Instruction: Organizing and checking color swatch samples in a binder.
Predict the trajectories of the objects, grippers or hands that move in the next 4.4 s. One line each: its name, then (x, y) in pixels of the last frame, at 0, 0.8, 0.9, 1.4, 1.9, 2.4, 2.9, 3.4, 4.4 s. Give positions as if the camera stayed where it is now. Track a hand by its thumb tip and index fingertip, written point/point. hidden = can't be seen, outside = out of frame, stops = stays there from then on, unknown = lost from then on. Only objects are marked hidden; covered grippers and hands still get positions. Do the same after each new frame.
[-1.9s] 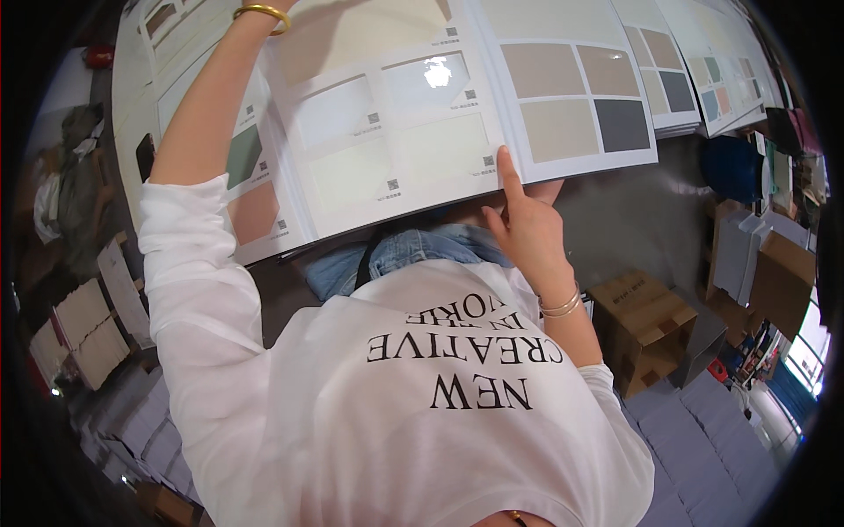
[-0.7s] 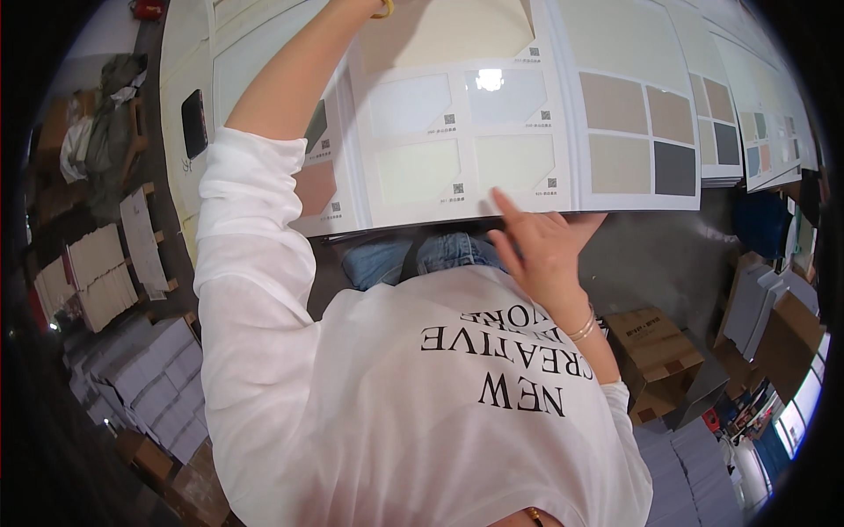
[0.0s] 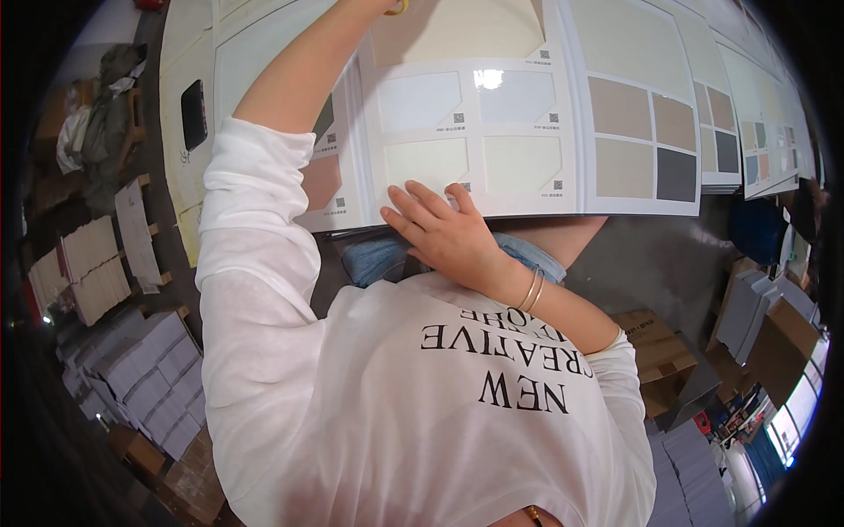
left hand: outside outside outside (366, 54)/(371, 17) (365, 33)/outside (363, 38)/(368, 4) (376, 36)/(377, 2) (366, 31)/outside (361, 23)/outside
right hand: (415, 249)/(389, 209) (419, 230)/(389, 205) (420, 233)/(385, 203) (469, 169)/(501, 98) (485, 109)/(526, 50) (501, 14)/outside (373, 42)/outside (376, 30)/outside unknown

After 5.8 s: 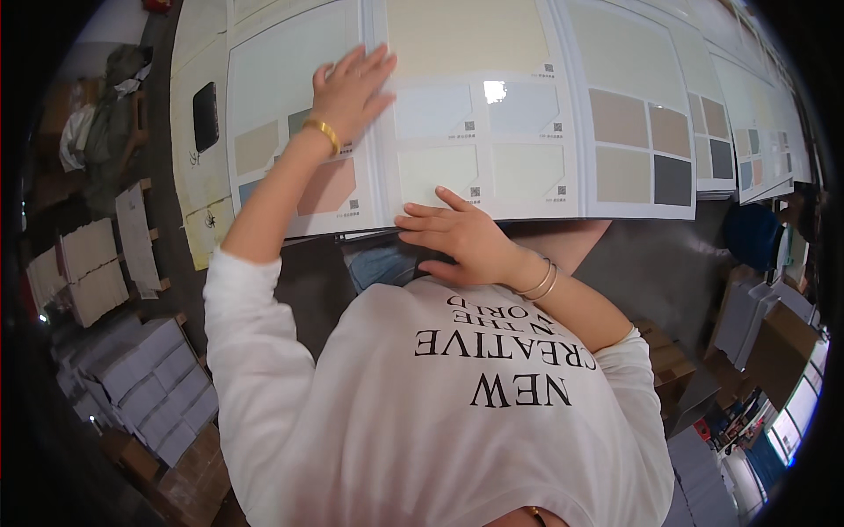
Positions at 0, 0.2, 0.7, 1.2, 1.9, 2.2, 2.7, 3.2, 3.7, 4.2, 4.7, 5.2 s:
left hand: (381, 94)/(389, 61) (357, 173)/(373, 149) (343, 202)/(353, 177) (347, 209)/(351, 179) (331, 203)/(335, 173) (367, 205)/(375, 171) (384, 210)/(384, 160) (380, 215)/(379, 164) (386, 227)/(381, 165) (391, 241)/(380, 164) (377, 239)/(384, 208) (368, 237)/(377, 215)
right hand: (430, 264)/(406, 231) (420, 235)/(401, 211) (407, 207)/(384, 177) (408, 231)/(387, 189) (416, 277)/(403, 269) (411, 282)/(390, 267) (426, 271)/(407, 227) (535, 243)/(559, 184) (529, 68)/(541, 34) (543, 253)/(548, 205) (631, 211)/(607, 217) (549, 215)/(526, 233)

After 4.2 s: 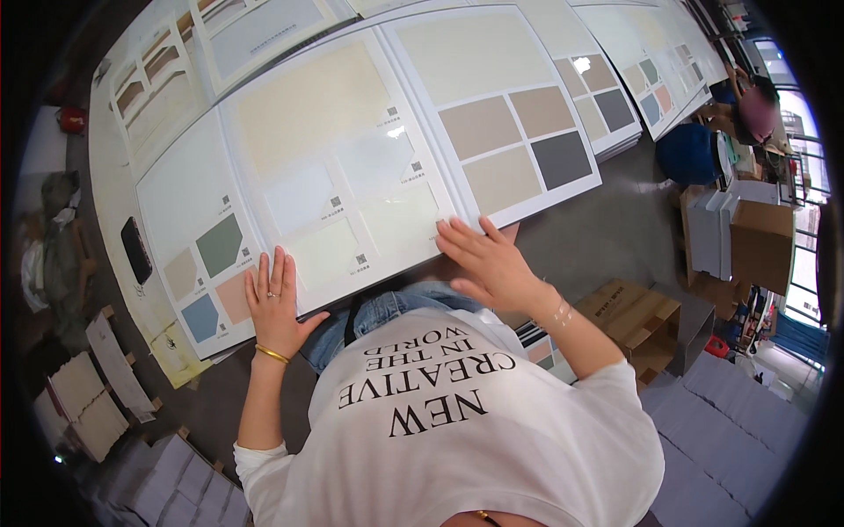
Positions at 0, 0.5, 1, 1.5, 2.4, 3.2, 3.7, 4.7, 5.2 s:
tri-fold color swatch binder: (332, 165) (332, 165) (332, 165) (356, 155) (337, 160) (340, 164) (332, 177) (331, 190) (345, 161)
left hand: (323, 315)/(285, 254) (310, 317)/(304, 290) (300, 319)/(300, 298) (239, 189)/(241, 152) (238, 120)/(239, 93) (179, 287)/(182, 286) (164, 320)/(170, 315) (148, 301)/(151, 282) (158, 284)/(161, 264)
right hand: (453, 283)/(442, 238) (535, 204)/(516, 219) (452, 243)/(438, 267) (440, 232)/(431, 258) (458, 236)/(446, 264) (472, 217)/(467, 227) (534, 201)/(527, 211) (550, 220)/(548, 212) (548, 213)/(553, 200)

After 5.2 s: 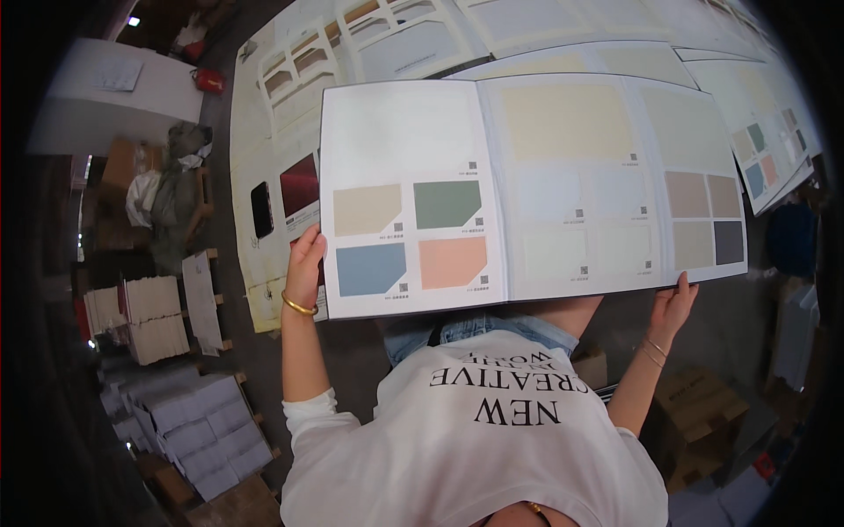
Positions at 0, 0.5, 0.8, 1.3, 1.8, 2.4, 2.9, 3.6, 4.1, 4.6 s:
tri-fold color swatch binder: (580, 178) (593, 179) (667, 143) (750, 135) (754, 129) stops
tri-fold color swatch binder: (561, 63) (561, 63) (561, 63) (561, 63) (561, 63) (561, 63) (573, 163) (585, 157) (574, 160) (574, 160)
left hand: (322, 236)/(329, 220) (339, 252)/(347, 226) (457, 212)/(463, 182) (653, 193)/(654, 174) (472, 239)/(480, 223) (400, 253)/(401, 241) (389, 266)/(371, 244) (365, 222)/(346, 208) (289, 126)/(295, 133) (288, 117)/(289, 132)
right hand: (684, 272)/(689, 261) (677, 267)/(690, 260) (762, 221)/(770, 214) (698, 207)/(713, 186) (726, 193)/(728, 183) (669, 174)/(671, 164) (687, 237)/(697, 240) (678, 239)/(668, 256) (685, 257)/(678, 275) (661, 249)/(659, 264)

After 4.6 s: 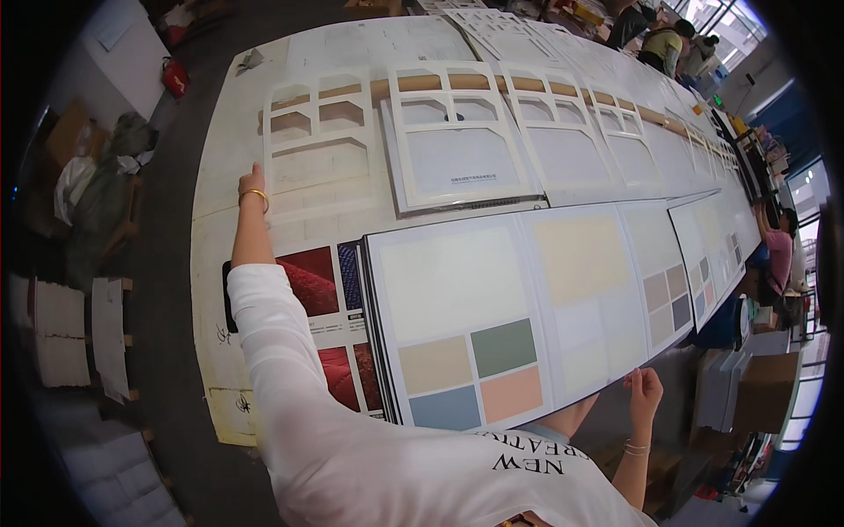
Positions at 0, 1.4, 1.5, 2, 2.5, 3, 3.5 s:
white die-cut window frame sheet: (320, 142) (356, 160) (471, 219) (742, 213) (690, 226) (619, 223) (590, 333)
left hand: (257, 161)/(251, 178) (249, 28)/(281, 19) (266, 2)/outside (625, 111)/(700, 110) (701, 181)/(751, 131) (664, 217)/(681, 161) (576, 161)/(580, 102)
right hand: (636, 368)/(632, 379) (586, 360)/(593, 361) (568, 368)/(579, 367) (611, 212)/(661, 184) (606, 184)/(627, 177) (613, 226)/(625, 221) (617, 346)/(614, 336)

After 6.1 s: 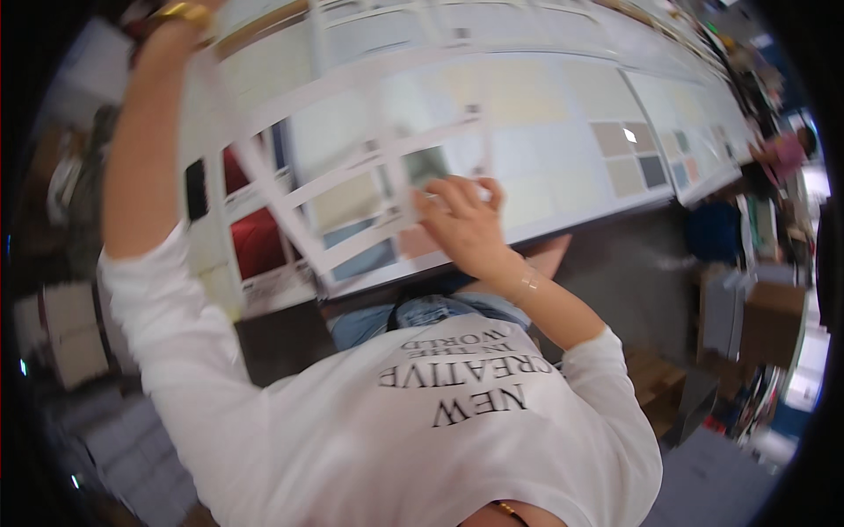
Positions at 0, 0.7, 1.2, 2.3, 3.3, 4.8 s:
white die-cut window frame sheet: (363, 145) (387, 123) (374, 142) (380, 143) (383, 145) (390, 148)
left hand: outside outside (339, 30)/(340, 20) (343, 38)/(345, 29) (345, 46)/(345, 36) (362, 62)/(362, 53)
right hand: (428, 221)/(413, 196) (456, 263)/(443, 251) (454, 265)/(436, 255) (455, 267)/(438, 258) (459, 270)/(438, 259) (469, 270)/(439, 259)

